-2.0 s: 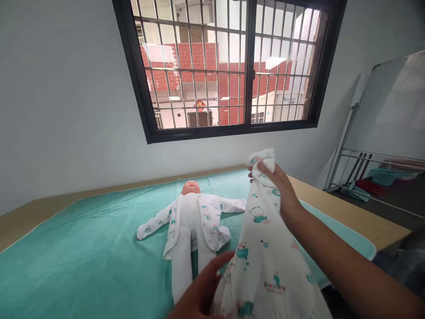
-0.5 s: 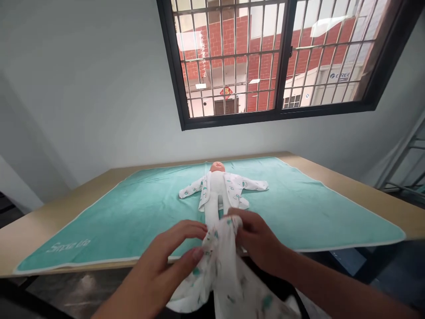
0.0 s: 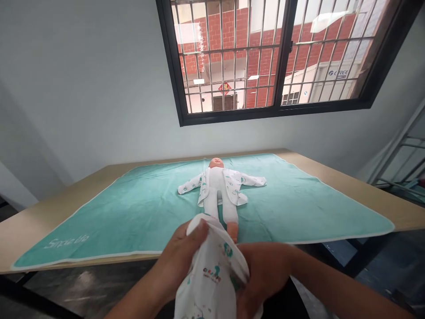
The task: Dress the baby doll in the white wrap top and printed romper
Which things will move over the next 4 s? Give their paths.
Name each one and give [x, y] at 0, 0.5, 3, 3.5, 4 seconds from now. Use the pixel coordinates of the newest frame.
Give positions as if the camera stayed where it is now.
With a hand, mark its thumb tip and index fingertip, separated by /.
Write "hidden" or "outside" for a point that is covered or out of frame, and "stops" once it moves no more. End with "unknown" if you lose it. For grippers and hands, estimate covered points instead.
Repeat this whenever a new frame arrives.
printed white romper pants: [211, 275] [215, 254] [230, 241] [230, 230] [234, 233]
left hand: [204, 217]/[216, 227] [222, 258]/[220, 267] unknown
right hand: [247, 314]/[227, 295] [247, 287]/[227, 266] [252, 245]/[228, 239] [232, 236]/[230, 227] [241, 234]/[241, 233]

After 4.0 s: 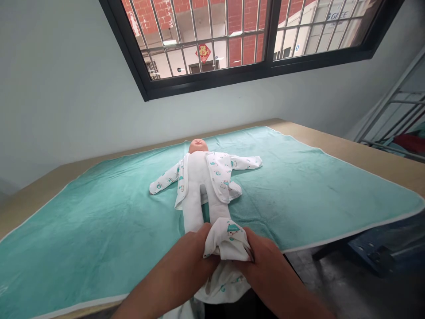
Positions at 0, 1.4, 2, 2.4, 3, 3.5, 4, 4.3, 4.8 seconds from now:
printed white romper pants: [226, 261] [219, 236] [216, 225] [201, 225] [202, 221] [203, 205] [202, 205] [201, 204] [204, 201]
left hand: [218, 252]/[225, 249] [217, 222]/[219, 218] [207, 211]/[207, 214] [183, 203]/[189, 205] [189, 185]/[192, 193] [195, 201]/[205, 184] [192, 193]/[200, 181] [192, 191]/[199, 181] [197, 204]/[209, 190]
right hand: [236, 256]/[236, 255] [241, 215]/[238, 207] [241, 207]/[238, 201] [247, 205]/[236, 201] unknown

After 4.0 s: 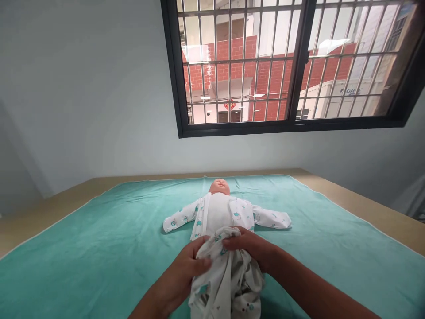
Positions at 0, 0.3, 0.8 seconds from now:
left hand: [217, 257]/[224, 238] [216, 252]/[222, 237] [223, 277]/[233, 253]
right hand: [223, 243]/[212, 243] [225, 246]/[213, 248] [225, 252]/[215, 249]

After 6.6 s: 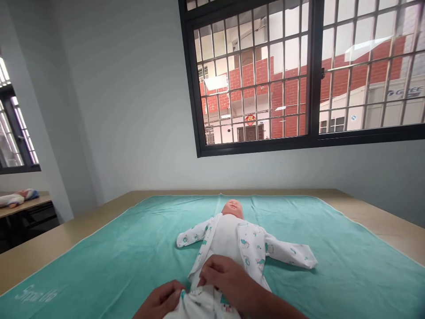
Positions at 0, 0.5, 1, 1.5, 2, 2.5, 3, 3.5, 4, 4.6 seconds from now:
printed white romper pants: [203, 305] [204, 294] [204, 294] [204, 294] [204, 294] [204, 294] [210, 289] [214, 284] stops
white wrap top: [250, 245] [244, 245] [257, 259] [256, 259] [255, 244] [249, 239] [239, 227] stops
right hand: [204, 273]/[199, 283] [244, 240]/[243, 230] [280, 234]/[280, 234] [270, 252]/[266, 234] [272, 233]/[266, 222] [270, 235]/[263, 220] [220, 286]/[229, 292] [228, 265]/[233, 271] [230, 257]/[231, 273] [238, 284]/[233, 265]

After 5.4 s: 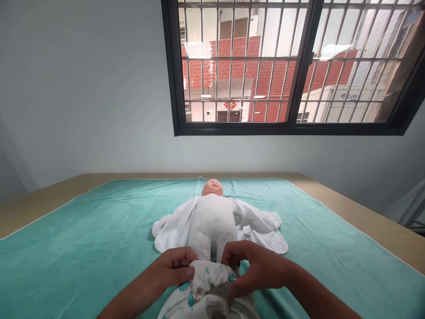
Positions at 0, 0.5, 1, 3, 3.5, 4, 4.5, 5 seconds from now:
printed white romper pants: [209, 292] [210, 291] [211, 288] [218, 257] [218, 258] [220, 260] [223, 261] [224, 261]
left hand: [197, 269]/[197, 273] [184, 268]/[179, 262] [187, 255]/[183, 252] [199, 232]/[195, 224] [201, 229]/[194, 224] [198, 232]/[193, 226] [196, 227]/[196, 223] [202, 231]/[197, 231]
right hand: [234, 306]/[226, 273] [256, 284]/[250, 268] [247, 264]/[236, 232] [234, 228]/[237, 226] [235, 229]/[242, 226] [237, 230]/[246, 226] [236, 221]/[240, 221] [237, 216]/[236, 216]

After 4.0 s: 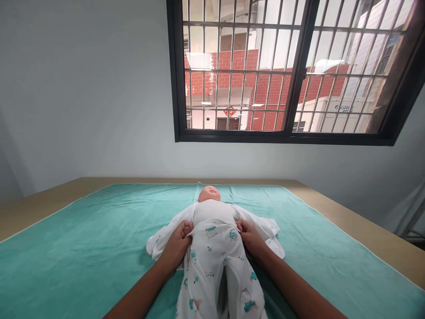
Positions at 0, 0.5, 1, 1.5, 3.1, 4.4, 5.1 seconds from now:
printed white romper pants: [218, 266] [220, 267] [222, 267] [222, 254] [217, 253] [220, 253] [223, 251]
left hand: [196, 238]/[192, 232] [194, 233]/[195, 229] [200, 237]/[195, 236] [200, 232]/[196, 235] [194, 221]/[191, 230] [202, 233]/[209, 225] [204, 228]/[207, 219]
right hand: [235, 236]/[243, 233] [234, 228]/[238, 227] [235, 222]/[234, 222] [230, 208]/[233, 216] [229, 213]/[230, 214] [235, 237]/[227, 226] unknown

